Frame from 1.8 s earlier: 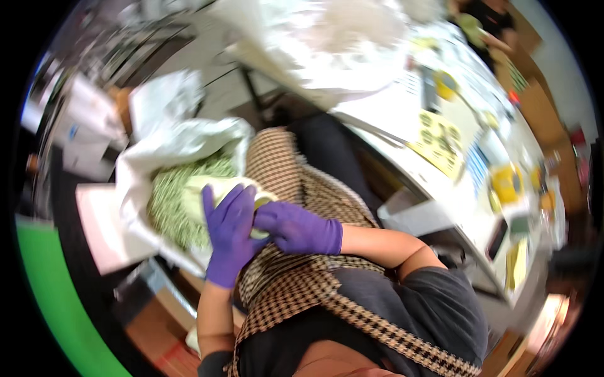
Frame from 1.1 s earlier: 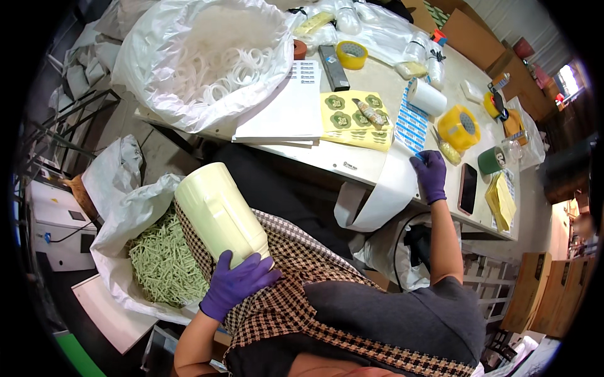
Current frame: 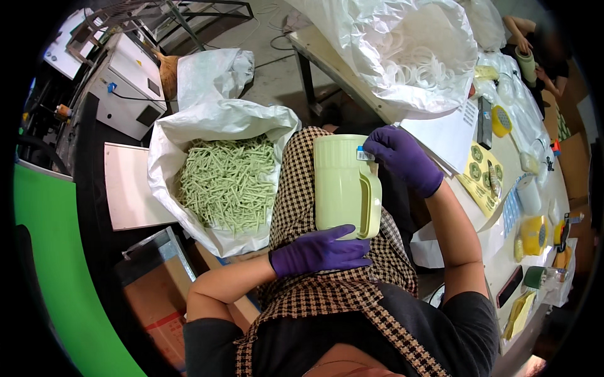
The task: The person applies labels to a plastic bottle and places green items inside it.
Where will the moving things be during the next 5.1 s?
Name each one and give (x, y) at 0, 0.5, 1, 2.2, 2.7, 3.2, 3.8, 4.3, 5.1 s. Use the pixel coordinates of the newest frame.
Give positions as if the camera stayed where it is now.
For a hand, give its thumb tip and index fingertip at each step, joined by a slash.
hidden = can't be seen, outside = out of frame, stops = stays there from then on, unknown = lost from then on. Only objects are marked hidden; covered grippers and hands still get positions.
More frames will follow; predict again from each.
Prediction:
pale green plastic flask: (346, 187) (339, 182) (350, 209) (341, 196) (341, 196) (333, 211) (331, 217) (346, 206) (346, 206)
green flower-shaped sticker: hidden hidden hidden hidden (546, 150) (356, 214) (349, 220) hidden hidden
small tape-wrapped knife: (494, 177) (494, 177) (490, 169) (475, 169) (541, 161) (375, 222) (434, 200) (466, 186) (446, 123)
left hand: (345, 255)/(371, 259) (342, 259)/(363, 261) (338, 131)/(366, 142) (447, 197)/(462, 174) (451, 196)/(464, 186) (327, 147)/(327, 147) (322, 151)/(320, 150) (359, 138)/(349, 141) (416, 104)/(420, 94)
right hand: (367, 148)/(369, 151) (373, 147)/(391, 140) (486, 173)/(494, 166) (474, 169)/(475, 162) (539, 170)/(543, 157) (371, 242)/(370, 220) (387, 240)/(379, 216) (467, 195)/(472, 181) (444, 126)/(443, 122)

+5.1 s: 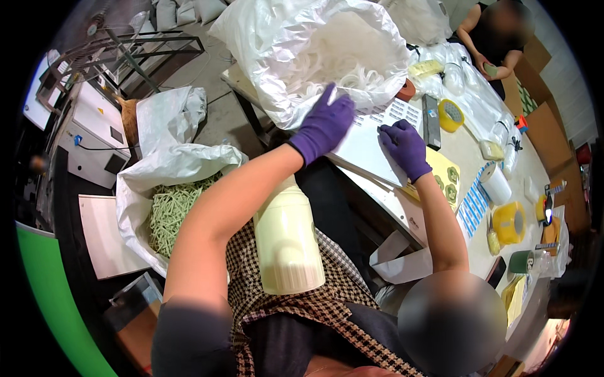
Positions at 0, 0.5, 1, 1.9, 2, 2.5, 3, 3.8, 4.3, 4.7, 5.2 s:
pale green plastic flask: (286, 236) (286, 236) (290, 244) (281, 248) (271, 248) (286, 231) (285, 230) (323, 213) hidden hidden hidden
pale green plastic flask: (182, 350) (182, 350) (182, 350) (182, 350) (182, 350) (182, 350) (182, 350) (182, 350) (182, 350) (179, 358) (138, 361)
small black logo label: hidden hidden (301, 224) (273, 237) (252, 241) (283, 213) (281, 215) hidden hidden hidden hidden
small tape-wrapped knife: (384, 132) (384, 117) (323, 229) (380, 172) (383, 168) (404, 144) stops
white sheet of logo labels: (373, 139) (377, 142) (386, 153) stops
left hand: (347, 121)/(351, 109) (355, 155)/(357, 155) (272, 193)/(276, 173) (260, 216)/(259, 182) (235, 196)/(241, 185) (273, 187)/(262, 167) (286, 300)/(293, 292) (282, 291)/(281, 291) outside/(211, 376) (215, 363)/(216, 360) (158, 346)/(160, 357)
right hand: (382, 136)/(382, 132) (382, 123)/(381, 115) (323, 237)/(309, 225) (374, 198)/(353, 181) (395, 166)/(385, 146) (300, 275)/(295, 237) (309, 260)/(295, 239) (350, 225)/(348, 206) (381, 172)/(378, 156) (361, 174)/(348, 161) (347, 219)/(323, 217)

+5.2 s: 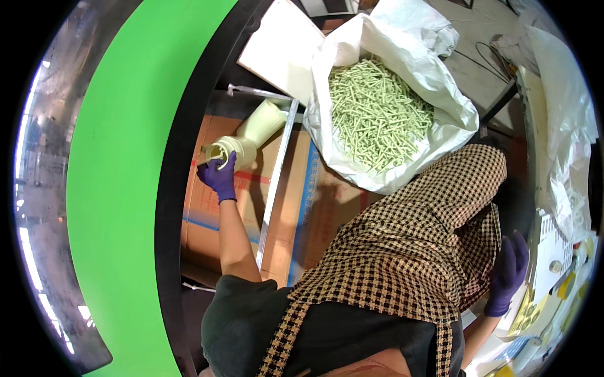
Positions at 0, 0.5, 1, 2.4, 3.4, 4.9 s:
pale green plastic flask: (232, 154) (416, 175) (418, 162) (405, 174) (408, 162) (493, 182)
left hand: (235, 154)/(224, 162) (429, 213)/(431, 186) (438, 190)/(453, 156) (412, 202)/(415, 148) (443, 209)/(460, 159) (437, 237)/(450, 247)
right hand: (506, 257)/(507, 239) (415, 232)/(429, 201) (418, 212)/(427, 184) (586, 189)/(591, 199) (440, 198)/(435, 189) (518, 315)/(526, 314)

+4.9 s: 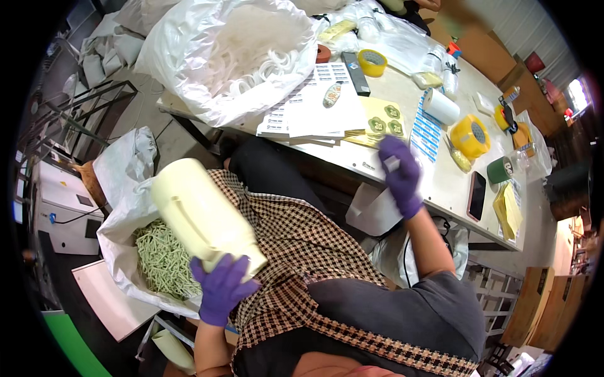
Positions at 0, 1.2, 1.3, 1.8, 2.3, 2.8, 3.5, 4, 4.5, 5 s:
pale green plastic flask: (206, 217) (248, 210) (249, 211) (200, 230) (254, 229) (254, 227) (252, 224) (254, 223) (251, 216) (251, 212)
blue and white barcode sticker: (391, 163) (232, 178) (231, 178) hidden hidden hidden hidden hidden hidden hidden
green flower-shaped sticker: hidden hidden hidden hidden (381, 123) (394, 134) (272, 228) (264, 226) hidden hidden
left hand: (254, 277)/(256, 275) (279, 263)/(302, 261) (278, 263)/(302, 260) (158, 243)/(146, 206) (205, 175)/(226, 173) (212, 176)/(225, 169) (208, 172)/(227, 167) (211, 179)/(224, 171) (240, 198)/(202, 171) (290, 261)/(228, 232)
right hand: (377, 158)/(377, 148) (231, 174)/(236, 169) (231, 175)/(237, 170) (342, 148)/(341, 140) (382, 124)/(384, 115) (400, 113)/(387, 116) (271, 213)/(269, 213) (271, 223)/(267, 180) (286, 237)/(273, 203) (288, 233)/(270, 208)

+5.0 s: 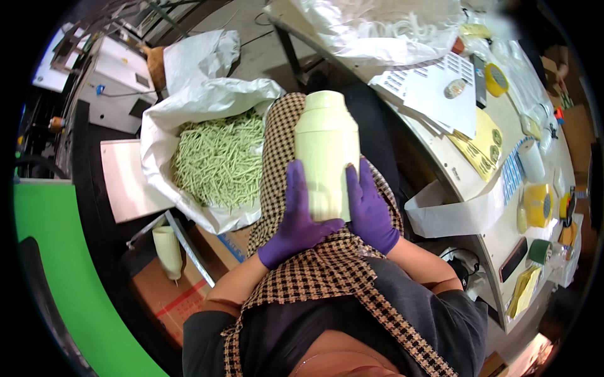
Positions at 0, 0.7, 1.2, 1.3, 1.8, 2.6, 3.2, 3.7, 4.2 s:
pale green plastic flask: (327, 156) (326, 168) (326, 168) (326, 168) (326, 168) (328, 176) (351, 192) hidden hidden
small black logo label: hidden hidden hidden hidden (383, 114) (330, 160) (370, 179) hidden hidden
small tape-wrapped knife: (455, 89) (451, 82) (424, 92) (424, 87) (407, 112) (362, 172) (448, 85) stops
left hand: (339, 223)/(295, 166) (426, 135)/(434, 94) (405, 149)/(413, 104) (406, 148)/(413, 102) (319, 80)/(322, 71) (336, 154)/(334, 98) (347, 183)/(363, 117) (182, 262)/(186, 264) (177, 275)/(175, 273)
right hand: (352, 195)/(351, 163) (446, 84)/(454, 77) (426, 97)/(427, 86) (424, 92)/(425, 82) (403, 138)/(397, 114) (354, 177)/(337, 159) (394, 123)/(390, 97) unknown

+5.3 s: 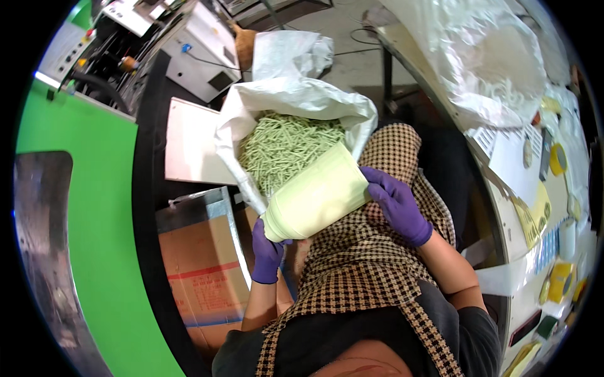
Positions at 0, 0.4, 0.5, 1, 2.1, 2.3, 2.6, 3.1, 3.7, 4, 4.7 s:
pale green plastic flask: (316, 193) (350, 194) (349, 193) (347, 176) (322, 194) (321, 190) (327, 180) (273, 157) (315, 196) (310, 199) (310, 192)
translucent white sealing ring: hidden hidden hidden hidden hidden hidden hidden hidden (367, 189) (377, 192) (348, 203)
left hand: (257, 217)/(274, 210) (276, 229)/(282, 211) (270, 223)/(280, 207) (284, 211)/(255, 198) (364, 226)/(340, 196) (352, 216)/(336, 191) (347, 194)/(326, 166) (287, 181)/(206, 165) (341, 215)/(310, 175) (346, 216)/(298, 168) (365, 221)/(346, 179)
right hand: (368, 188)/(359, 175) (391, 173)/(389, 192) (394, 171)/(385, 187) (398, 162)/(385, 170) (348, 234)/(347, 217) (346, 230)/(340, 209) (352, 227)/(339, 192) (509, 95)/(515, 92) (384, 200)/(379, 186) (376, 204)/(378, 198) (353, 212)/(349, 207)

